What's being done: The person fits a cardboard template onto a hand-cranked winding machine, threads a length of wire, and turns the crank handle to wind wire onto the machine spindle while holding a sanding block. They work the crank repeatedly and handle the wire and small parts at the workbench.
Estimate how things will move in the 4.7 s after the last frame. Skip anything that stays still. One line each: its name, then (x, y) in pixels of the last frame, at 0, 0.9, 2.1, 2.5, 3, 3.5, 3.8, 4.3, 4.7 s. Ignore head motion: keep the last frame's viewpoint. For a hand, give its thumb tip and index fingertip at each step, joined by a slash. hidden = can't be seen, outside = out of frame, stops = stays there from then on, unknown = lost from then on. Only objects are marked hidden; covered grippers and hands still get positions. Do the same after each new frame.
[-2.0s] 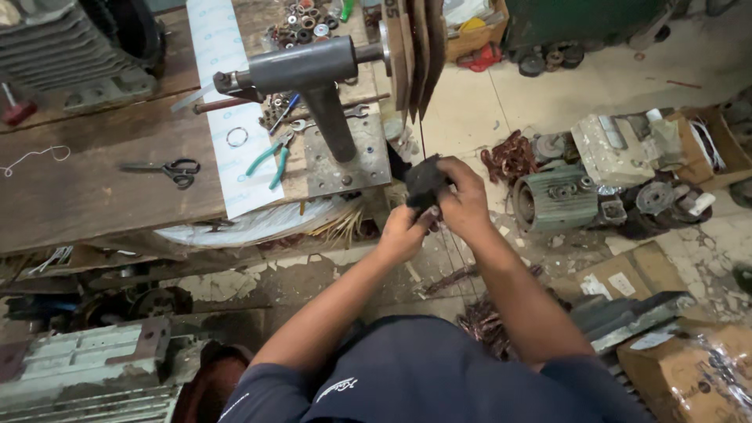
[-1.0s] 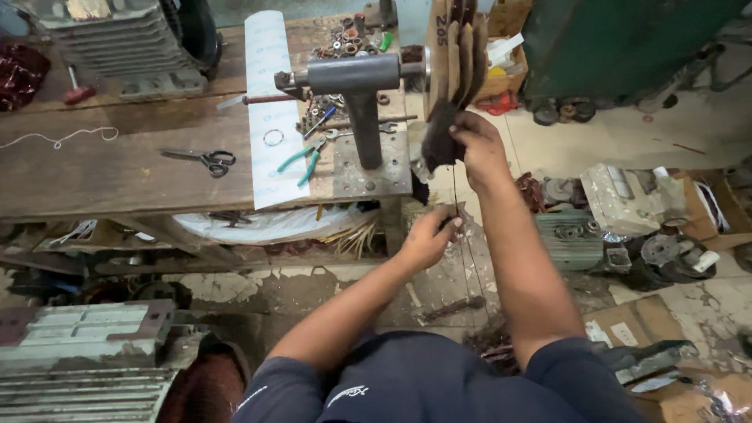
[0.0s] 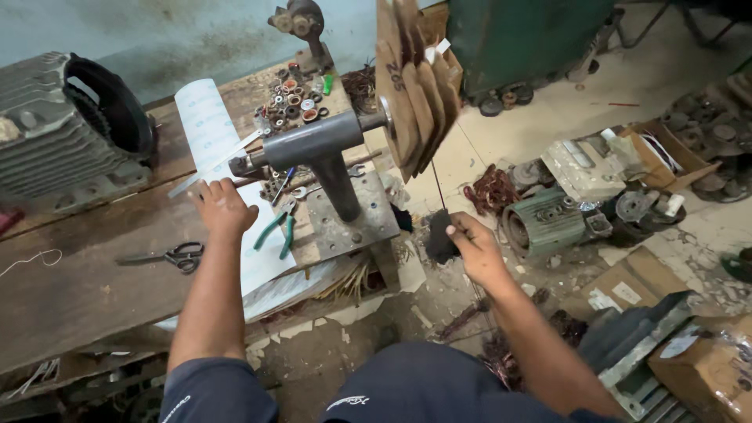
black sanding pad: (441, 236) (422, 187) (427, 232) (431, 246) (432, 270) (435, 280) (435, 278) (443, 286) (451, 307)
metal crank handle: (243, 176) (253, 212) (256, 210) (258, 193) (262, 189) (262, 189) (262, 189) (256, 190) (252, 216)
brown layered winding template: (416, 85) (400, 97) (400, 113) (406, 119) (403, 114) (402, 123) (402, 123) (395, 124) (400, 135)
thin copper wire: (438, 188) (471, 272) (433, 204) (430, 212) (426, 221) (430, 234) (426, 231) (432, 239) (436, 252)
left hand: (256, 206)/(226, 180) (257, 253)/(229, 239) (260, 246)/(235, 232) (279, 196)/(259, 179) (427, 173)/(414, 162) (429, 202)/(422, 193) (251, 179)/(206, 173) (267, 220)/(242, 199) (253, 248)/(237, 247)
right hand: (449, 228)/(448, 227) (430, 180)/(425, 177) (442, 220)/(438, 212) (445, 238)/(444, 232) (443, 263)/(441, 259) (444, 271)/(440, 267) (443, 267)/(440, 260) (447, 272)/(447, 260) (454, 292)/(452, 283)

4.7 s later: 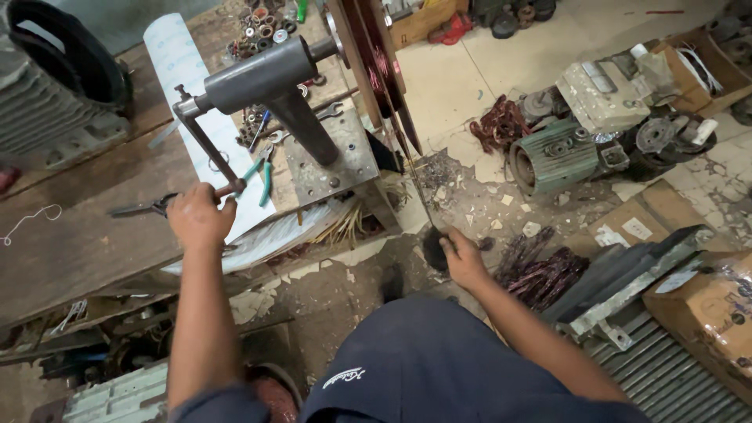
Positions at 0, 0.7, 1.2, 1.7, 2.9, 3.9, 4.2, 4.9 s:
black sanding pad: (434, 249) (450, 304) (431, 273) (430, 242) (405, 196) (427, 243) (425, 235) (439, 223)
metal crank handle: (220, 165) (222, 161) (218, 165) (199, 171) (137, 121) (222, 156) stops
brown layered winding template: (372, 65) (370, 66) (373, 81) (366, 56) (361, 15) (368, 56) (370, 59) (370, 49)
thin copper wire: (419, 194) (426, 240) (415, 216) (419, 202) (392, 136) (414, 195) (413, 192) (418, 184)
left hand: (232, 196)/(215, 196) (236, 190)/(217, 187) (233, 195)/(216, 193) (191, 198)/(177, 200) (83, 142)/(83, 159) (234, 175)/(222, 176) (246, 182)/(218, 161) (389, 217)/(372, 191)
right hand: (437, 234)/(436, 225) (459, 303)/(452, 290) (428, 260)/(423, 250) (429, 230)/(425, 221) (413, 185)/(409, 176) (429, 229)/(421, 218) (425, 221)/(420, 212) (434, 209)/(429, 204)

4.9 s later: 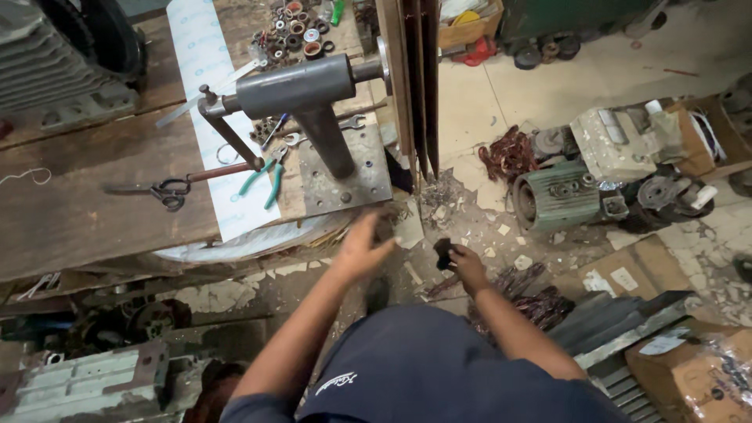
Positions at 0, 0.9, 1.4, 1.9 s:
black sanding pad: (443, 253) (386, 268) (318, 237) (320, 179)
left hand: (394, 240)/(381, 210) (377, 259)/(376, 246) (316, 232)/(314, 229) (315, 230)/(312, 213)
right hand: (440, 237)/(435, 231) (390, 254)/(385, 245) (324, 250)/(328, 220) (334, 194)/(349, 175)

